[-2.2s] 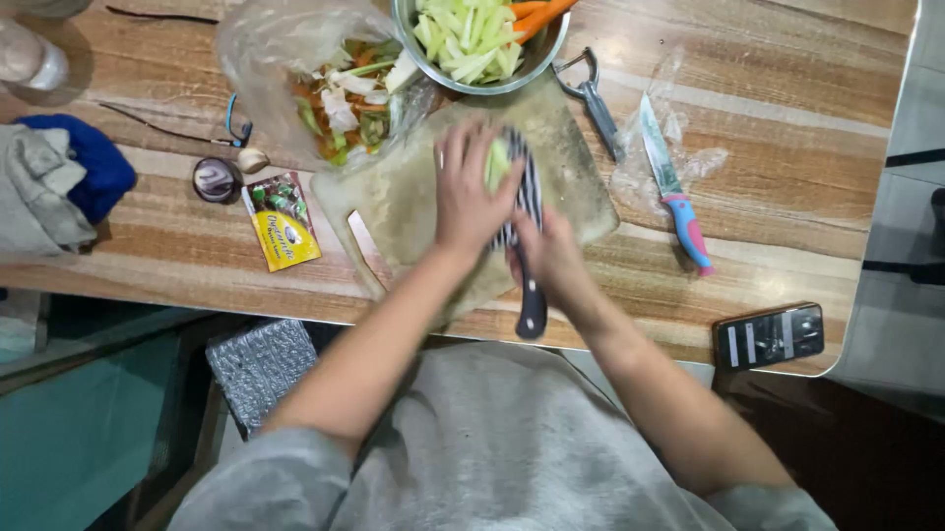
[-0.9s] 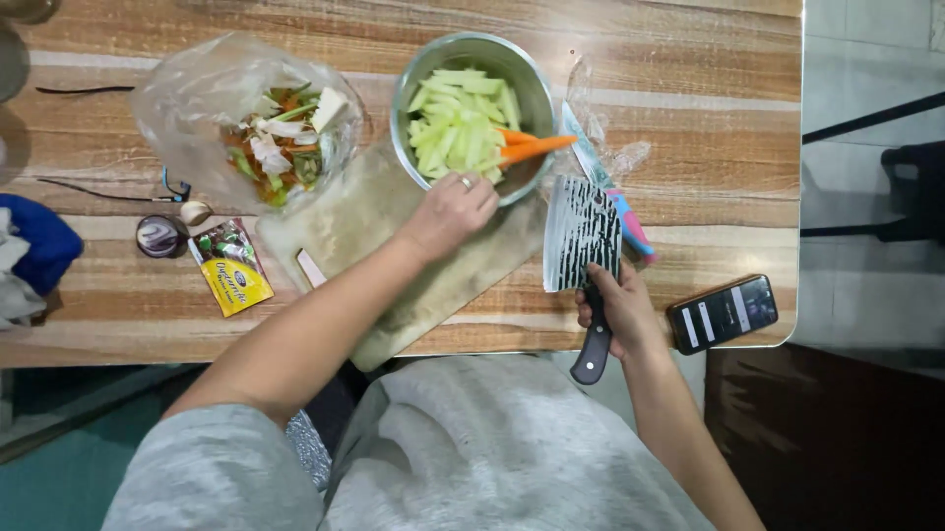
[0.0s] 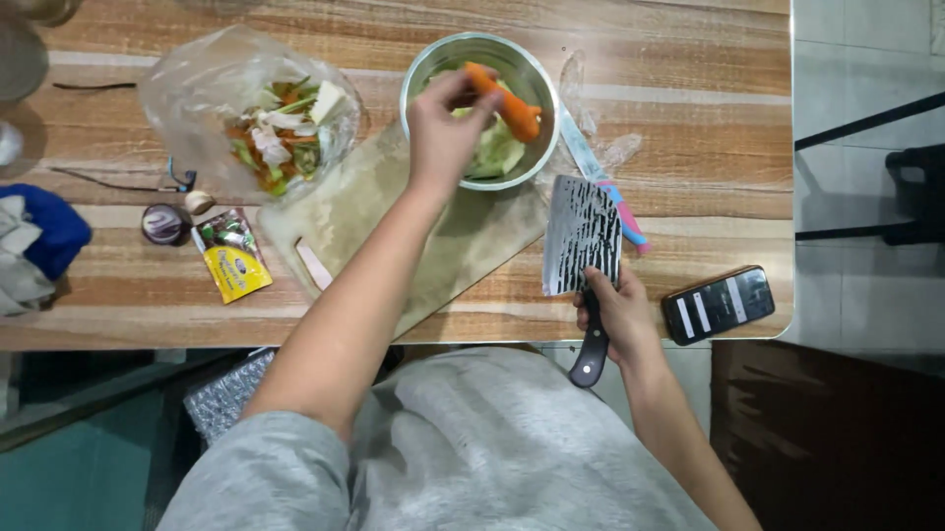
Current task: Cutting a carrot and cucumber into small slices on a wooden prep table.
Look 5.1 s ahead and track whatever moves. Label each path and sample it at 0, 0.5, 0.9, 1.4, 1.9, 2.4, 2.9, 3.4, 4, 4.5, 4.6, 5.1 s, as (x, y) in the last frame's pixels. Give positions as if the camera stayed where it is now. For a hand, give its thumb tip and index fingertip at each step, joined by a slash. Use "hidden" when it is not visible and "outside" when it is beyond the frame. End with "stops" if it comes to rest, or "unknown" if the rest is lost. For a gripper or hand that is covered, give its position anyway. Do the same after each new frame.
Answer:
black-handled cleaver: (586, 265) (538, 247) (485, 240) (468, 233) (439, 234) (437, 236) (444, 238) (439, 235) (429, 235) (426, 218) (421, 227) (409, 259)
peeled carrot: (505, 103) (383, 204) (398, 227) (403, 245) (413, 243) (406, 248) (401, 253) (404, 252) (403, 251) (392, 256) (394, 258) (385, 276)
left hand: (499, 99)/(496, 76) (339, 206)/(315, 184) (366, 239)/(343, 219) (398, 270)/(393, 243) (407, 266)/(401, 254) (376, 256)/(376, 230) (387, 301)/(355, 245) (396, 274)/(389, 258) (393, 273)/(390, 263) (385, 288)/(371, 266) (376, 295)/(362, 276) (369, 302)/(364, 294)
right hand: (592, 272)/(592, 272) (546, 263)/(548, 275) (491, 260)/(511, 268) (483, 255)/(497, 260) (467, 268)/(475, 264) (465, 269)/(475, 270) (467, 268)/(481, 268) (468, 268)/(480, 263) (460, 263)/(475, 263) (446, 239)/(466, 241) (446, 252)/(462, 257) (440, 286)/(453, 287)

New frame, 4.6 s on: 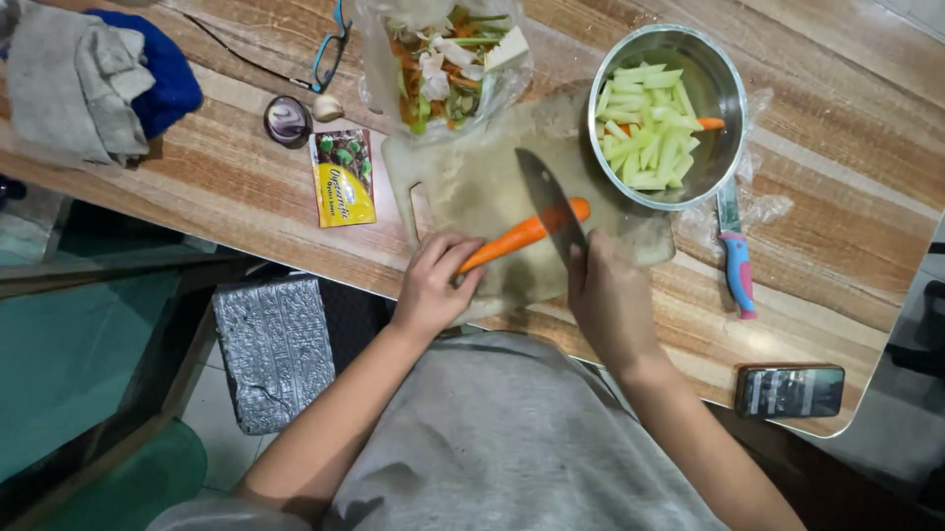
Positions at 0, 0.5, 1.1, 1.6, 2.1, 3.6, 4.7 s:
black-handled cleaver: (558, 215) (530, 242) (542, 212) (523, 239) (547, 236) (517, 248) (515, 249)
peeled carrot: (517, 236) (498, 250) (501, 239) (495, 241) (483, 236) stops
left hand: (484, 266)/(484, 244) (473, 271)/(476, 262) (489, 258)/(489, 248) (491, 254)/(491, 243) (481, 250)/(486, 240) (476, 234)/(482, 236) (481, 237)/(485, 239)
right hand: (576, 251)/(588, 261) (552, 280)/(566, 287) (562, 254)/(577, 265) (548, 280)/(561, 283) (565, 268)/(579, 273) (547, 286)/(567, 291) (547, 284)/(566, 285)

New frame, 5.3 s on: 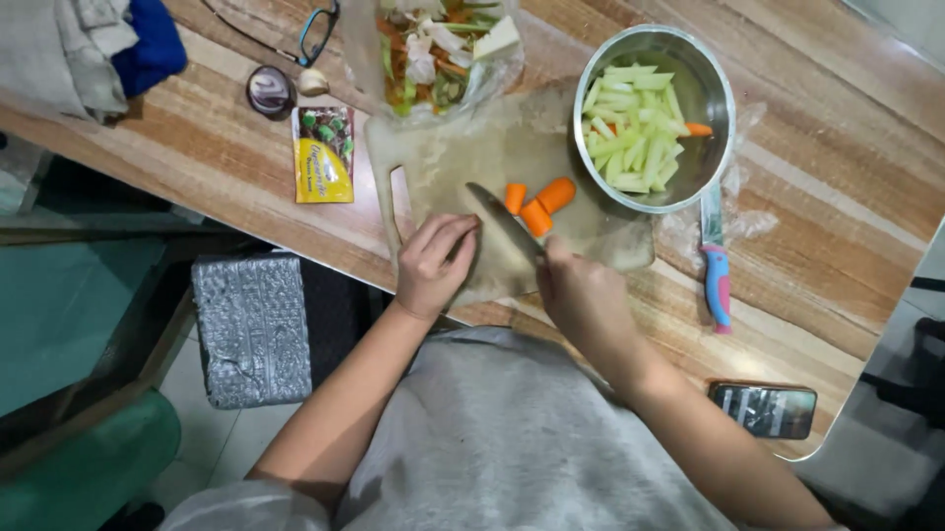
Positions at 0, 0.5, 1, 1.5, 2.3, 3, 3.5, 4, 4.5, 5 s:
left hand: (472, 226)/(477, 223) (469, 223)/(474, 225) (468, 224)/(472, 225) (468, 224)/(475, 225) (473, 225)/(480, 216) (464, 220)/(448, 212) (462, 224)/(459, 214) (465, 232)/(466, 206) stops
right hand: (545, 267)/(559, 265) (546, 280)/(563, 286) (544, 283)/(565, 288) (537, 275)/(555, 275) (526, 260)/(540, 249) (545, 272)/(558, 260) (537, 274)/(545, 274) (546, 273)/(559, 269) (531, 269)/(543, 254) (526, 265)/(536, 246)

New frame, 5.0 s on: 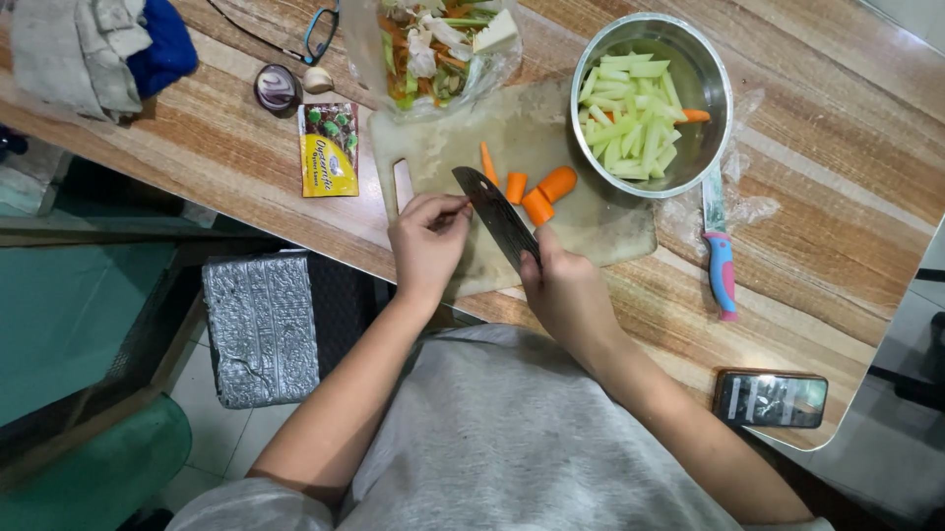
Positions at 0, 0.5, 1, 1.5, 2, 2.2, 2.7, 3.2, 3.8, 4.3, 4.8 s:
black-handled cleaver: (503, 224) (508, 228) (508, 230) (506, 229) (501, 226) (501, 226) (496, 224) (495, 226) (509, 234) (526, 263) (505, 228)
left hand: (468, 215)/(469, 204) (469, 214)/(469, 204) (471, 212)/(466, 202) (467, 211)/(466, 206) (465, 211)/(468, 206) (467, 211)/(469, 206) (465, 210)/(466, 205) (458, 222)/(457, 201) (447, 206)/(450, 197) (460, 199)/(460, 187) (451, 203)/(448, 188)
right hand: (528, 261)/(537, 242) (534, 270)/(547, 266) (536, 274)/(546, 270) (535, 273)/(544, 267) (534, 272)/(543, 266) (534, 271)/(539, 258) (529, 264)/(534, 244) (524, 262)/(531, 238) (533, 273)/(544, 260) (554, 297)/(567, 290) (539, 271)/(545, 258)

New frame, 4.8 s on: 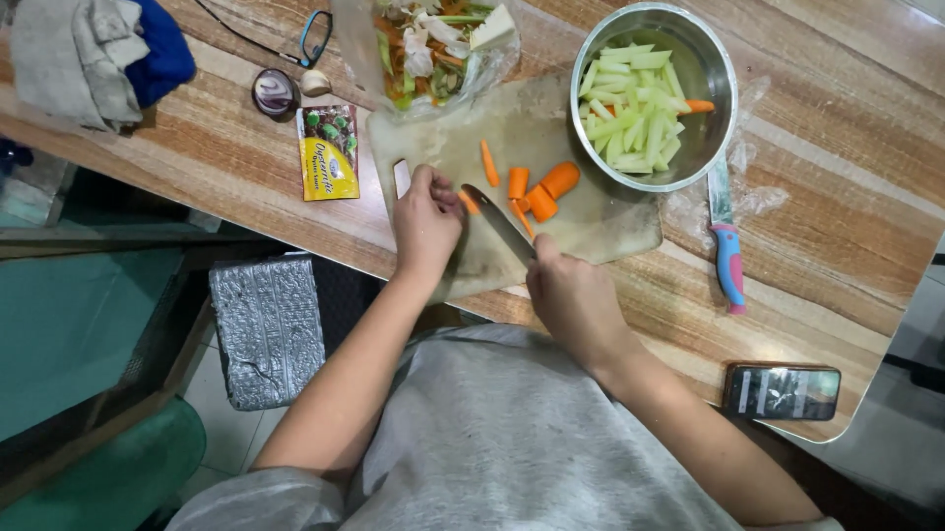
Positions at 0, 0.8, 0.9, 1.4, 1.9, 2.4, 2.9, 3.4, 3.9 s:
black-handled cleaver: (505, 229) (521, 219) (523, 232) (509, 244) (509, 247) (511, 246) (525, 217) (505, 218) (497, 214)
thin tapered carrot piece: (489, 164) (489, 164) (489, 164) hidden hidden hidden (470, 152) (472, 200) (481, 211)
left hand: (450, 204)/(447, 189) (454, 184)/(457, 179) (446, 154)/(449, 144) (494, 141)/(486, 112) (490, 138)/(485, 94) (493, 149)/(485, 104) (466, 164)/(460, 139) (456, 206)/(460, 195) (472, 215)/(463, 195)
right hand: (539, 271)/(545, 257) (549, 261)/(559, 254) (556, 274)/(563, 270) (538, 275)/(544, 270) (538, 275)/(544, 271) (537, 276)/(542, 270) (549, 252)/(557, 230) (535, 254)/(532, 231) (530, 270)/(526, 240)

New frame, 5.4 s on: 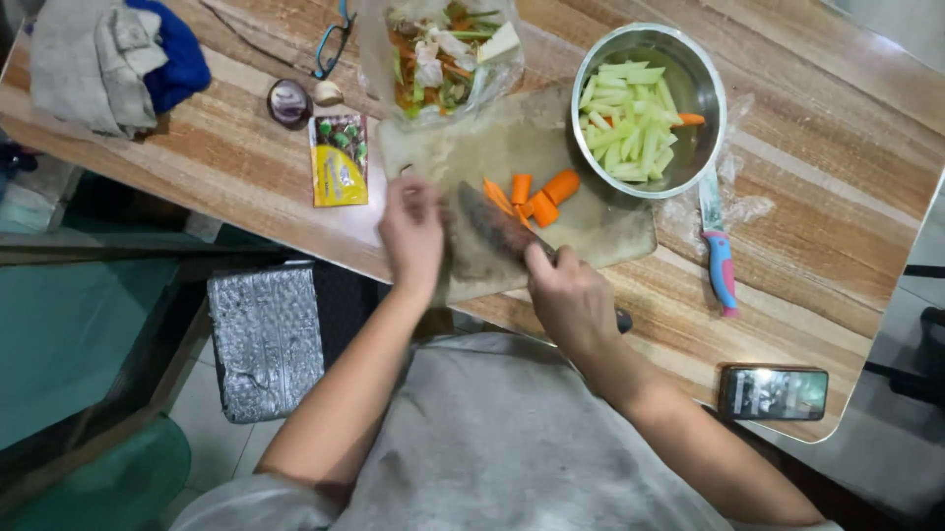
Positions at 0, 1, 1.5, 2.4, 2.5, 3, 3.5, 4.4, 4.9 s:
black-handled cleaver: (506, 232) (512, 279) (492, 259) (508, 234) (510, 234) (529, 240) (513, 242) (503, 241) (506, 227)
left hand: (433, 197)/(425, 184) (517, 217)/(518, 194) (490, 197)/(500, 141) (462, 232)/(469, 229) (475, 233)/(471, 228) (475, 236)/(478, 230) (467, 227)/(474, 228) stops
right hand: (545, 260)/(539, 251) (539, 295)/(541, 292) (511, 282)/(521, 274) (531, 270)/(536, 259) (534, 271)/(537, 261) (548, 271)/(557, 258) (542, 278)/(549, 271) (536, 286)/(543, 281) (533, 264)/(544, 254)

